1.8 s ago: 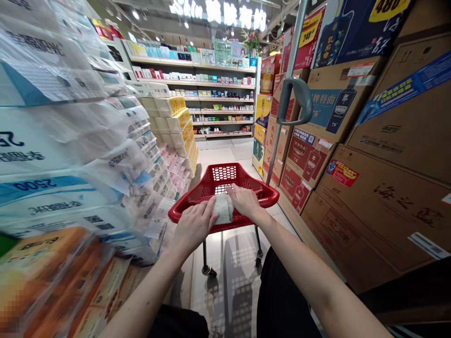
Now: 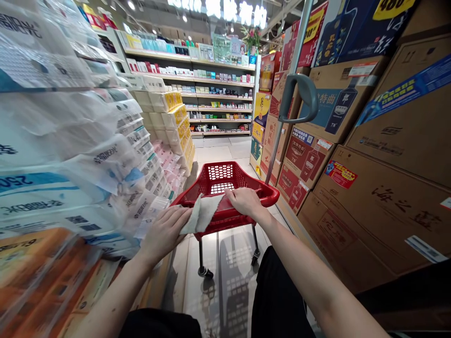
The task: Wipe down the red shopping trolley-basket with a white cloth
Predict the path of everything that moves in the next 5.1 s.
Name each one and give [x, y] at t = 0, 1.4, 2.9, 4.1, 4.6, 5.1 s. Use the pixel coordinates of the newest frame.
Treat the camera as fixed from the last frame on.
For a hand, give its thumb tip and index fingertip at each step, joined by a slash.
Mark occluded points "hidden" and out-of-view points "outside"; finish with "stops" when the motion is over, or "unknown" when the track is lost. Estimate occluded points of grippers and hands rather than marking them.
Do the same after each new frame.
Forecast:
red shopping trolley-basket: [223, 192] [226, 191] [223, 191] [223, 196] [215, 199] [216, 201]
white cloth: [201, 214] [212, 224] [208, 218] stops
left hand: [194, 228]/[198, 213] [217, 208]/[211, 214] [208, 212]/[205, 217] [206, 218]/[211, 217] [206, 220]/[214, 220] [205, 224]/[212, 218]
right hand: [226, 189]/[233, 202] [239, 187]/[244, 200] [242, 186]/[246, 198] [233, 194]/[238, 202] [236, 192]/[240, 200] [241, 190]/[246, 199]

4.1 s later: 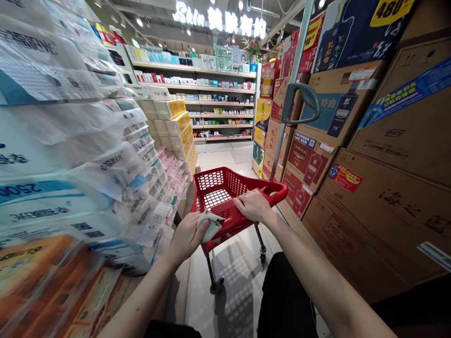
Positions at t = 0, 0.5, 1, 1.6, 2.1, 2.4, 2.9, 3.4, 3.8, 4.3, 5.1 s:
red shopping trolley-basket: [225, 202] [217, 205] [218, 207] [219, 206] [219, 205] [219, 204] [219, 203] [217, 205] [217, 204] [219, 206] [217, 208]
white cloth: [211, 225] [213, 230] [213, 227] [227, 229] [238, 228] [240, 223] [223, 217] [218, 214] [241, 227] [221, 213] [229, 213]
left hand: [208, 224]/[214, 224] [209, 226]/[217, 226] [207, 230]/[215, 224] [223, 238]/[229, 226] [240, 233]/[241, 229] [240, 218]/[238, 227] [224, 220]/[229, 217] [214, 223]/[216, 210] [241, 242]/[243, 222] [218, 218]/[220, 209] [222, 214]/[223, 214]
right hand: [235, 199]/[241, 208] [238, 197]/[243, 206] [243, 195]/[249, 205] [252, 192]/[256, 202] [254, 188]/[254, 195] [248, 196]/[251, 195] [246, 193]/[249, 191] [248, 196]/[251, 190] [255, 195]/[257, 193] [257, 195]/[259, 195] [261, 197]/[263, 197]

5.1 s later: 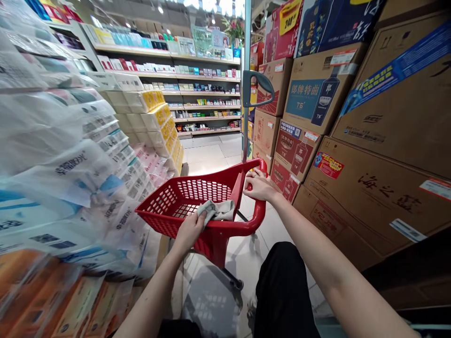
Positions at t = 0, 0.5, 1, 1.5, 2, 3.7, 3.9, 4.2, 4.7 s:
red shopping trolley-basket: [199, 207] [198, 208] [200, 207] [203, 205] [204, 197] [201, 205] [201, 207] [201, 205] [203, 203]
white cloth: [214, 210] [231, 198] [233, 191] [235, 191] [239, 177] [238, 190] [237, 188] [234, 186] [227, 213]
left hand: [205, 212]/[207, 211] [237, 211]/[239, 214] [242, 201]/[242, 191] [242, 202]/[235, 190] [246, 185]/[242, 175] [244, 203]/[243, 191] unknown
right hand: [245, 192]/[248, 191] [245, 193]/[247, 191] [247, 191]/[248, 190] [246, 187]/[253, 170] stops

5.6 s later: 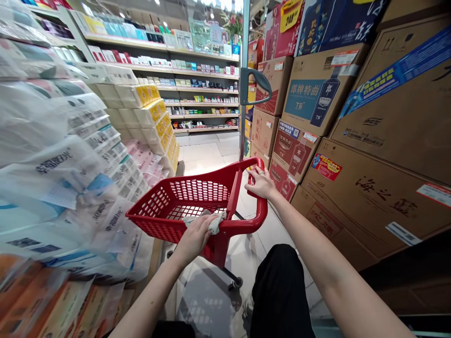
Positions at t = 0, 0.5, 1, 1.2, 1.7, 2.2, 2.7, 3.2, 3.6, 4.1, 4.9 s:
white cloth: [211, 223] [213, 221] [204, 223] [208, 219] [185, 219] [187, 218] [208, 217] [180, 222] [206, 221] [214, 218] [217, 217]
left hand: [210, 231]/[216, 217] [213, 232]/[221, 217] [207, 228]/[213, 221] [212, 223]/[216, 219] [202, 221]/[202, 218] [199, 221]/[203, 216] [220, 220]/[223, 211] [195, 223]/[199, 218] [214, 223]/[219, 216] [223, 221]/[228, 212] [228, 217]/[232, 210]
right hand: [246, 186]/[249, 171] [247, 186]/[249, 171] [244, 192]/[247, 179] [238, 203]/[241, 196] [235, 202]/[242, 206] [235, 203]/[245, 210] [235, 203]/[243, 206] [239, 199]/[248, 205] [249, 196]/[257, 203] [253, 195]/[260, 201] [254, 194]/[260, 199]

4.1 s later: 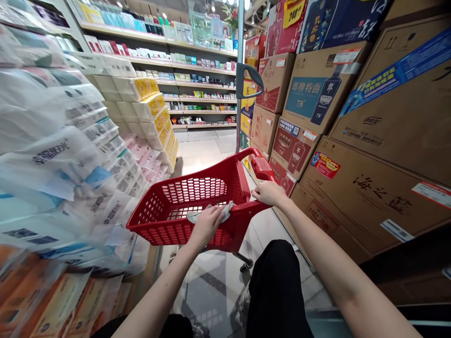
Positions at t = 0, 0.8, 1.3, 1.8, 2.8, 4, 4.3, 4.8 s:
white cloth: [214, 213] [216, 211] [221, 209] [223, 206] [190, 216] [176, 222] [193, 219] [166, 232]
left hand: [222, 215]/[227, 207] [227, 212]/[231, 205] [232, 214]/[236, 201] [237, 212]/[239, 198] [204, 217]/[208, 212] [194, 221]/[195, 218] [209, 218]/[211, 213] [184, 230]/[187, 224]
right hand: [252, 191]/[259, 197] [253, 190]/[259, 195] [248, 195]/[257, 198] [250, 193]/[256, 197] [254, 192]/[259, 197] [241, 198]/[245, 200] [244, 196]/[248, 198] [249, 195]/[252, 197]

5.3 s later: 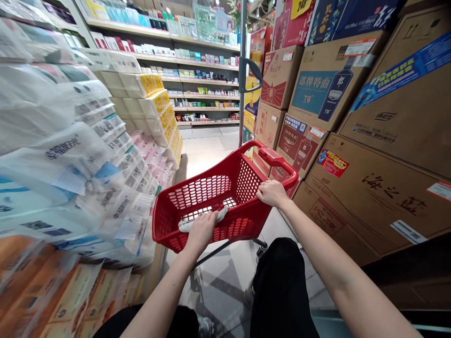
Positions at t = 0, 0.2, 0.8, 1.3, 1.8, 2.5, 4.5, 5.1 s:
white cloth: [201, 220] [185, 228] [185, 230] [178, 234] [201, 224] [194, 228] hidden [211, 227]
left hand: [215, 221]/[218, 215] [198, 230]/[203, 223] [200, 229]/[202, 226] [187, 238]/[191, 230] [213, 224]/[218, 217] [207, 227]/[210, 222] unknown
right hand: [259, 191]/[262, 193] [260, 190]/[263, 192] [233, 204]/[238, 207] [230, 205]/[236, 209] [228, 205]/[235, 208] [231, 204]/[237, 208] [238, 204]/[243, 207] [237, 206]/[241, 209]

